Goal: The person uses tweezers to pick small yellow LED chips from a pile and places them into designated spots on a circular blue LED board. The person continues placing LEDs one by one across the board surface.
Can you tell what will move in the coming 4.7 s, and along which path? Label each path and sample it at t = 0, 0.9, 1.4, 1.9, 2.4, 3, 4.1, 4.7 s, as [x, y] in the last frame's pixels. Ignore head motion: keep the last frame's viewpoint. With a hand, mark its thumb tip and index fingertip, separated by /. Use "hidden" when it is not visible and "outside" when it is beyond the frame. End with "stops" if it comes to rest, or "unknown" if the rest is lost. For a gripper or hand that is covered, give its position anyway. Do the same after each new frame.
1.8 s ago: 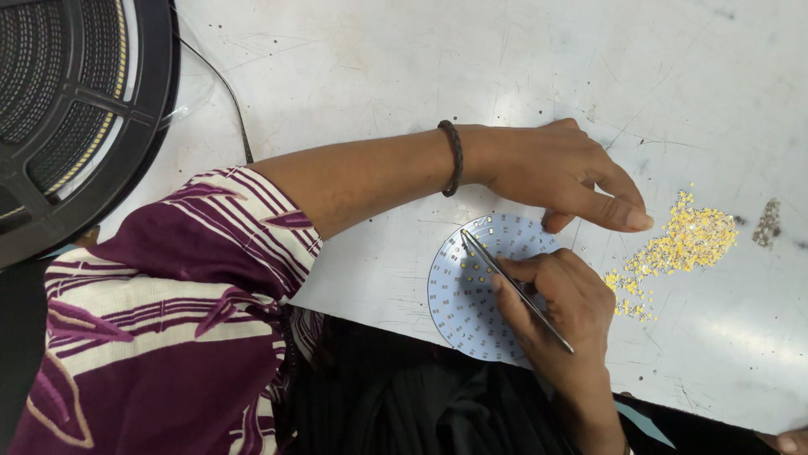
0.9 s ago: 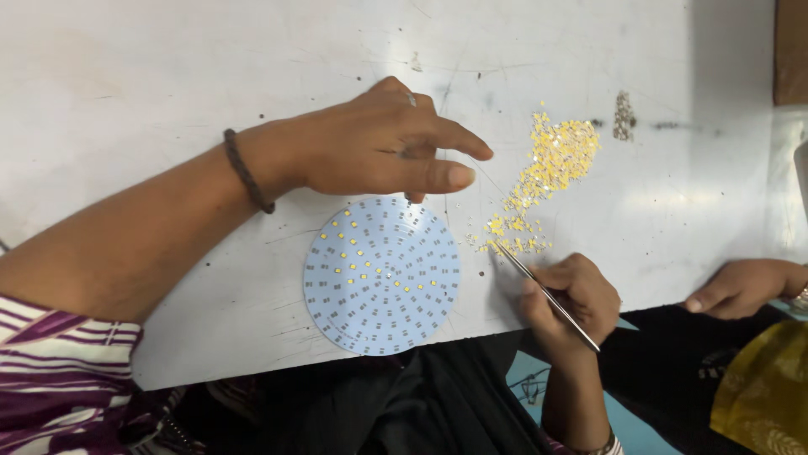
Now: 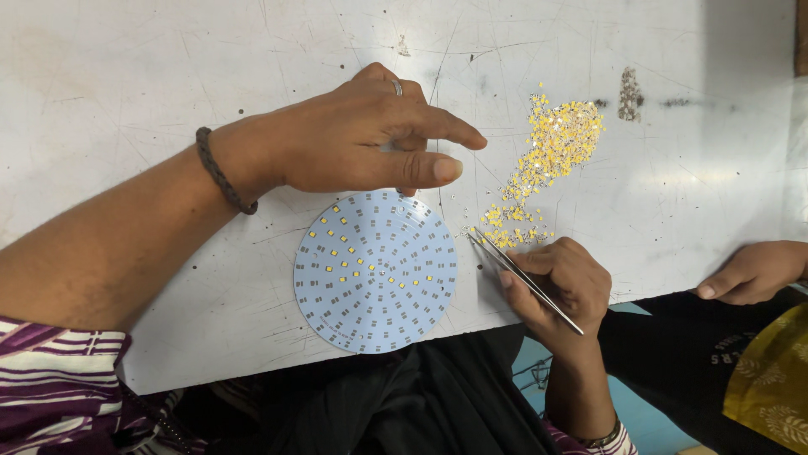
metal tweezers: [528, 282] [462, 291] [397, 279] [533, 288] [545, 300] [536, 298] [407, 284] [409, 280]
left hand: [457, 177]/[471, 144] [460, 167]/[473, 147] [471, 164]/[475, 151] [455, 177]/[470, 153] [460, 184]/[474, 150] [461, 180]/[474, 147] [480, 164]/[482, 152] [477, 169]/[484, 152]
right hand: [500, 269]/[520, 261] [435, 281]/[450, 270] [369, 277]/[378, 262] [505, 265]/[519, 266] [519, 282]/[538, 280] [511, 282]/[529, 278] [380, 286]/[387, 269] [383, 285]/[388, 264]

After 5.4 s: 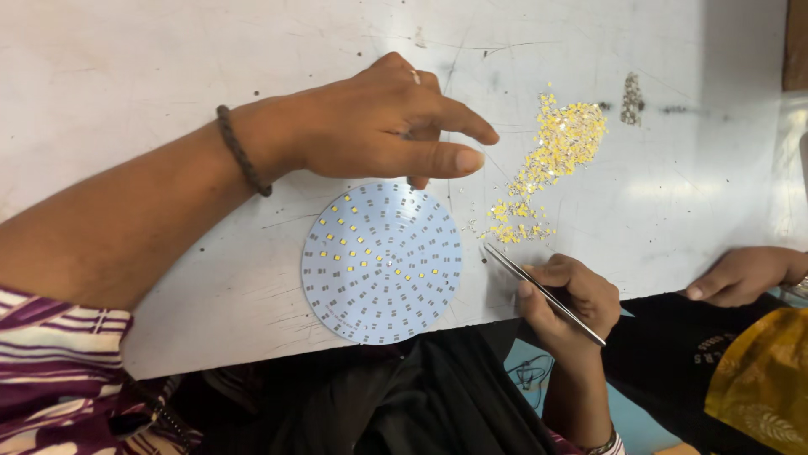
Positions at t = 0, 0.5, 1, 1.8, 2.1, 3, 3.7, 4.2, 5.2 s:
metal tweezers: [545, 294] [534, 291] [541, 289] [486, 281] [418, 263] [557, 296] [546, 289] [545, 294] [463, 269]
left hand: [476, 166]/[485, 140] [479, 166]/[486, 142] [478, 165]/[484, 140] [489, 158]/[491, 141] [497, 157]/[492, 141] [474, 169]/[482, 147] [476, 177]/[486, 149] [476, 174]/[484, 149] [493, 159]/[484, 160]
right hand: [521, 281]/[531, 278] [509, 278]/[522, 272] [516, 275]/[528, 270] [458, 273]/[468, 260] [390, 258]/[396, 242] [533, 270]/[541, 271] [523, 274]/[534, 270] [517, 279]/[531, 273] [440, 278]/[438, 257]

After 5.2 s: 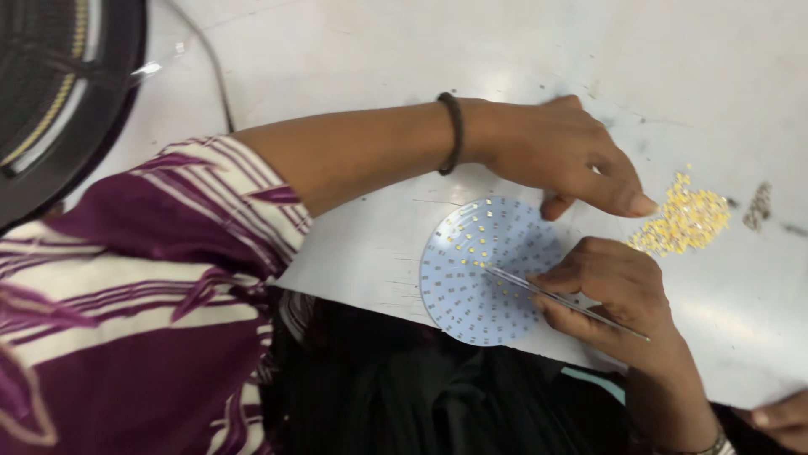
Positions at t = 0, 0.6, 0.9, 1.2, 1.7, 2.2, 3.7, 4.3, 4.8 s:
metal tweezers: [568, 302] [505, 276] [503, 277] [656, 281] [633, 358] [621, 349] [659, 334] [671, 347] [660, 342]
round blue LED board: [492, 270] [492, 270] [492, 270] [492, 270] [492, 270] [492, 270] [500, 238] [492, 234] [508, 250]
left hand: [653, 211]/[613, 212] [642, 206]/[585, 218] [637, 207]/[582, 218] [641, 202]/[609, 205] [640, 205]/[606, 200] [637, 203]/[604, 194] [497, 136]/[444, 96] [506, 83]/[452, 63] [512, 138]/[487, 95]
right hand: [540, 304]/[547, 283] [478, 271]/[493, 259] [477, 271]/[490, 259] [610, 264]/[615, 260] [634, 347]/[620, 349] [612, 331]/[605, 334] [670, 325]/[648, 344] [677, 339]/[657, 350] [668, 338]/[643, 339]

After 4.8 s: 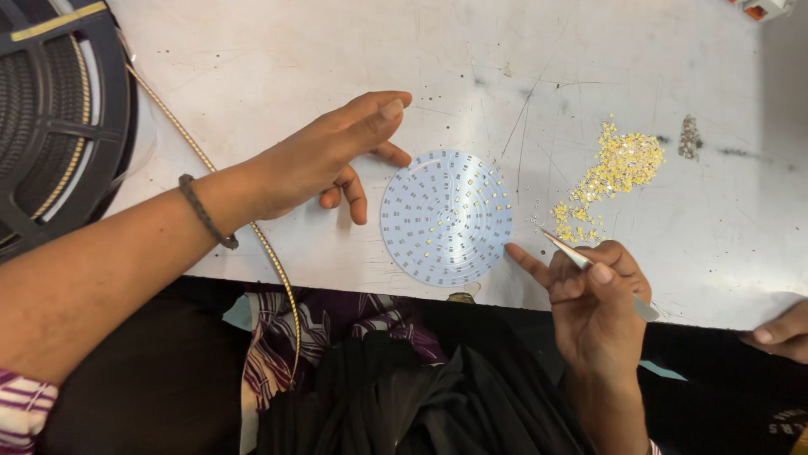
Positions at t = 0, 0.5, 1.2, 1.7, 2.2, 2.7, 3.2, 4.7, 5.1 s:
metal tweezers: [593, 270] [596, 288] [599, 286] [654, 310] [607, 317] [581, 308] [584, 306] [525, 298] [525, 296]
round blue LED board: [447, 219] [448, 226] [449, 226] [442, 240] stops
left hand: [394, 109]/[401, 97] [389, 109]/[406, 106] [383, 124]/[406, 118] [373, 131]/[392, 124] [366, 135]/[377, 132] [369, 138]/[390, 134] [369, 140]/[388, 138] [376, 131]/[402, 132] [373, 132]/[399, 134]
right hand: [597, 264]/[581, 272] [597, 284]/[579, 277] [604, 280]/[590, 285] [645, 290]/[638, 287] [585, 297]/[592, 293] [558, 292]/[571, 290] [562, 289]/[573, 284] [502, 296]/[509, 285] [505, 294]/[514, 283]

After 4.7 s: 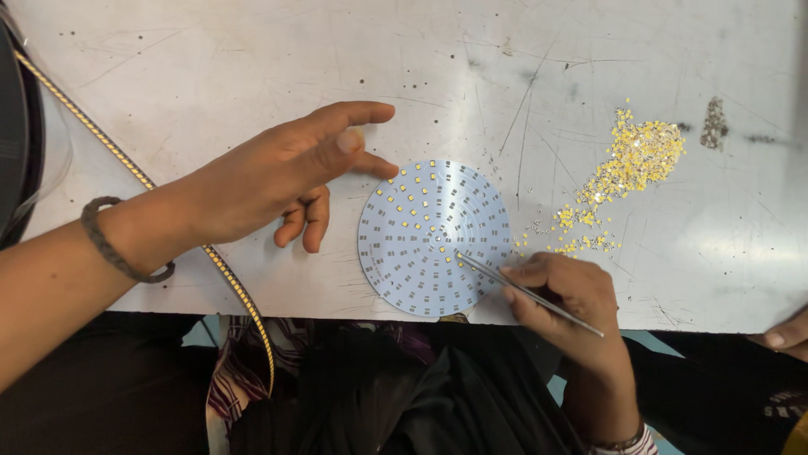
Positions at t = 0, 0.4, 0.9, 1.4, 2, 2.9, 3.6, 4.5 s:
metal tweezers: [530, 294] [529, 291] [597, 289] [597, 287] [592, 286] [552, 321] [595, 295] [560, 325]
right hand: [504, 292]/[512, 279] [507, 290]/[518, 277] [569, 277]/[583, 276] [568, 275]/[580, 270] [565, 275]/[578, 272] [521, 307]/[542, 305] [566, 281]/[584, 277] [530, 314]/[546, 306]

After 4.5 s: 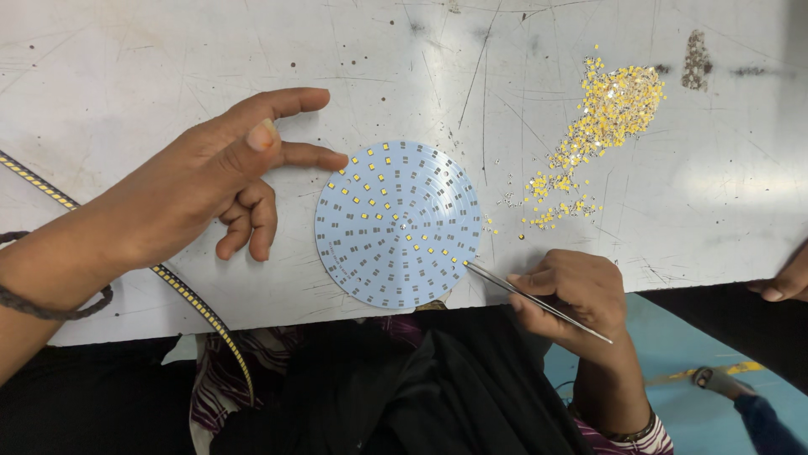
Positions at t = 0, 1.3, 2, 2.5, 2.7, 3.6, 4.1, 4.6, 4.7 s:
metal tweezers: [539, 303] [525, 329] [571, 272] [557, 270] [557, 272] [560, 272] [494, 320] [501, 315] [556, 303]
small yellow LED chip: hidden [461, 276] [469, 258] stops
small yellow LED chip: hidden hidden hidden [493, 216] [493, 216] [499, 215] [438, 262] stops
left hand: [263, 129]/[314, 97] [266, 132]/[314, 98] [267, 123]/[311, 92] [269, 119]/[311, 97] [268, 117]/[311, 98] [275, 122]/[316, 99] [263, 120]/[321, 90] [261, 116]/[316, 89] [267, 112]/[317, 88]
right hand: [508, 295]/[524, 285] [498, 308]/[520, 308] [540, 257]/[554, 254] [528, 257]/[547, 250] [527, 258]/[548, 251] [532, 256]/[551, 249] [470, 299]/[489, 297] [480, 295]/[497, 292] [518, 277]/[531, 275]

